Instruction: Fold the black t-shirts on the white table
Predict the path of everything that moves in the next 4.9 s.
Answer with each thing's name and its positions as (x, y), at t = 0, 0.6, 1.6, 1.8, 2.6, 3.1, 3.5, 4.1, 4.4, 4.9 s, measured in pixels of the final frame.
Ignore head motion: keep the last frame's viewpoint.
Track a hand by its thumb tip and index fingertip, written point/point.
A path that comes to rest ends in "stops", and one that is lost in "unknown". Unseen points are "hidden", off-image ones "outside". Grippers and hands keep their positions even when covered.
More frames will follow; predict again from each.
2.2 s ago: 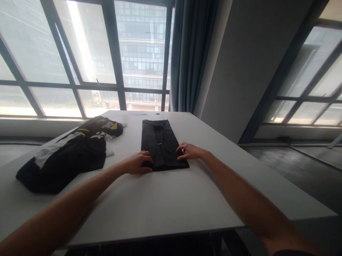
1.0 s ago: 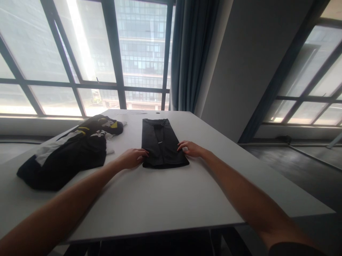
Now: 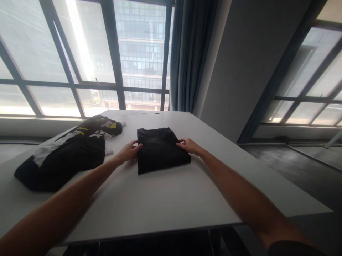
plain black t-shirt: (161, 150) (160, 150) (158, 151) (158, 151) (161, 151) (163, 151) (157, 151) (156, 155) stops
left hand: (144, 144)/(141, 141) (151, 161)/(150, 154) (156, 162)/(156, 151) (150, 158)/(148, 148) (139, 169)/(148, 158) (141, 156)/(146, 156) (143, 147)/(138, 141) (147, 153)/(143, 157) (159, 162)/(160, 154) (151, 154)/(149, 146)
right hand: (174, 144)/(176, 143) (178, 155)/(177, 154) (160, 156)/(160, 148) (165, 153)/(166, 145) (187, 160)/(176, 150) (183, 151)/(180, 151) (173, 144)/(175, 138) (170, 147)/(170, 142) (159, 155)/(157, 149) (163, 150)/(162, 143)

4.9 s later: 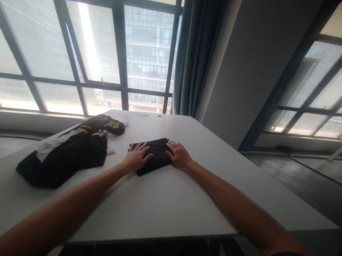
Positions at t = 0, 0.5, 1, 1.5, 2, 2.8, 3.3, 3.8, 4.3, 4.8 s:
plain black t-shirt: (154, 155) (153, 154) (187, 140) (214, 142) (222, 146) (234, 154) stops
black t-shirt with yellow and white print: (91, 137) (91, 137) (91, 137) (91, 137) (91, 137) (91, 137) (91, 137) (114, 144) (144, 152) (158, 153)
left hand: (153, 155)/(151, 148) (143, 153)/(142, 146) (137, 150)/(136, 147) (137, 151)/(136, 147) (137, 151)/(135, 147) (137, 151)/(135, 147) (119, 137)/(115, 134) unknown
right hand: (166, 152)/(165, 145) (168, 163)/(164, 151) (196, 149)/(198, 148) (210, 148)/(218, 150) (204, 144)/(208, 142) (207, 148)/(210, 144) (205, 145)/(207, 143) (202, 144)/(201, 143) (167, 159)/(161, 153) (181, 150)/(179, 149)

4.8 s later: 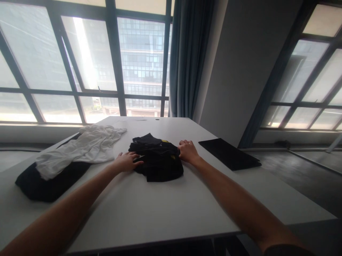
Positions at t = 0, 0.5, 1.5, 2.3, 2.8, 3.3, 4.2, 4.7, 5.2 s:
black t-shirt with yellow and white print: (157, 158) (166, 163) (147, 158) (151, 156) (158, 155) (147, 164) (152, 163) (153, 166) (156, 163)
left hand: (143, 163)/(141, 158) (153, 169)/(152, 169) (149, 160)/(152, 153) (120, 162)/(129, 157) (139, 156)/(140, 150) (111, 156)/(109, 155) (120, 147)/(121, 145) (136, 170)/(134, 159) (134, 161)/(132, 154)
right hand: (179, 153)/(178, 152) (178, 152)/(175, 147) (176, 152)/(173, 146) (186, 149)/(183, 146) (187, 151)/(186, 149) (209, 161)/(206, 158) (194, 155)/(191, 152) (170, 162)/(168, 154) (183, 159)/(191, 155)

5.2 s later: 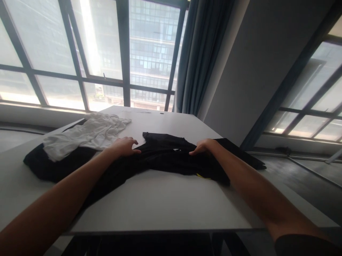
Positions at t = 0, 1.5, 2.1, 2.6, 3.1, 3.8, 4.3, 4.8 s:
black t-shirt with yellow and white print: (161, 156) (174, 141) (177, 139) (173, 139) (171, 139) (164, 142) (159, 147) (160, 143)
left hand: (140, 152)/(137, 145) (152, 139)/(152, 135) (156, 131)/(157, 132) (159, 132)/(155, 130) (138, 139)/(142, 136) (132, 144)/(129, 150) unknown
right hand: (188, 155)/(196, 152) (169, 132)/(169, 133) (176, 142)/(175, 140) (177, 141)/(175, 140) (177, 142)/(175, 140) (180, 139)/(179, 138) (183, 142)/(186, 138) (189, 147)/(189, 139)

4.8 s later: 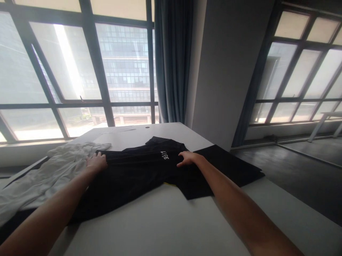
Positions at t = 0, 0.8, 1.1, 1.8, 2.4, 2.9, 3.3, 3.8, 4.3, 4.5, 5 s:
black t-shirt with yellow and white print: (144, 169) (144, 179) (144, 178) (145, 186) (144, 185) (145, 186) (142, 191) (142, 190) (141, 184) (141, 183) (142, 175)
left hand: (110, 162)/(107, 158) (104, 222)/(108, 204) (105, 213)/(102, 212) (101, 219)/(109, 193) (102, 231)/(111, 195) (111, 176)/(109, 171) (117, 163)/(114, 158) unknown
right hand: (177, 168)/(177, 155) (194, 192)/(196, 183) unknown

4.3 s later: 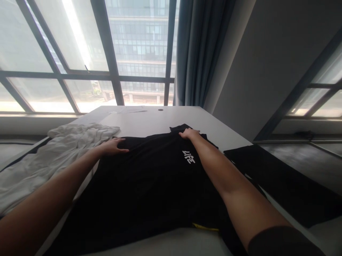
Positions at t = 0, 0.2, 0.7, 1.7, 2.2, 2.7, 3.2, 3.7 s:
black t-shirt with yellow and white print: (153, 181) (154, 180) (154, 170) (165, 176) (163, 182) (163, 189) (163, 201) (159, 176)
left hand: (129, 150)/(125, 138) (134, 147)/(130, 138) (132, 139)/(130, 131) (80, 244)/(101, 199) (74, 239)/(89, 209) (56, 244)/(73, 217) (53, 249)/(72, 221) (75, 195)/(78, 188)
right hand: (177, 132)/(183, 128) (171, 135)/(174, 130) (179, 131)/(182, 127) (243, 194)/(226, 179) (252, 195)/(237, 185) (261, 207)/(243, 192) (271, 223)/(254, 209) (230, 172)/(233, 177)

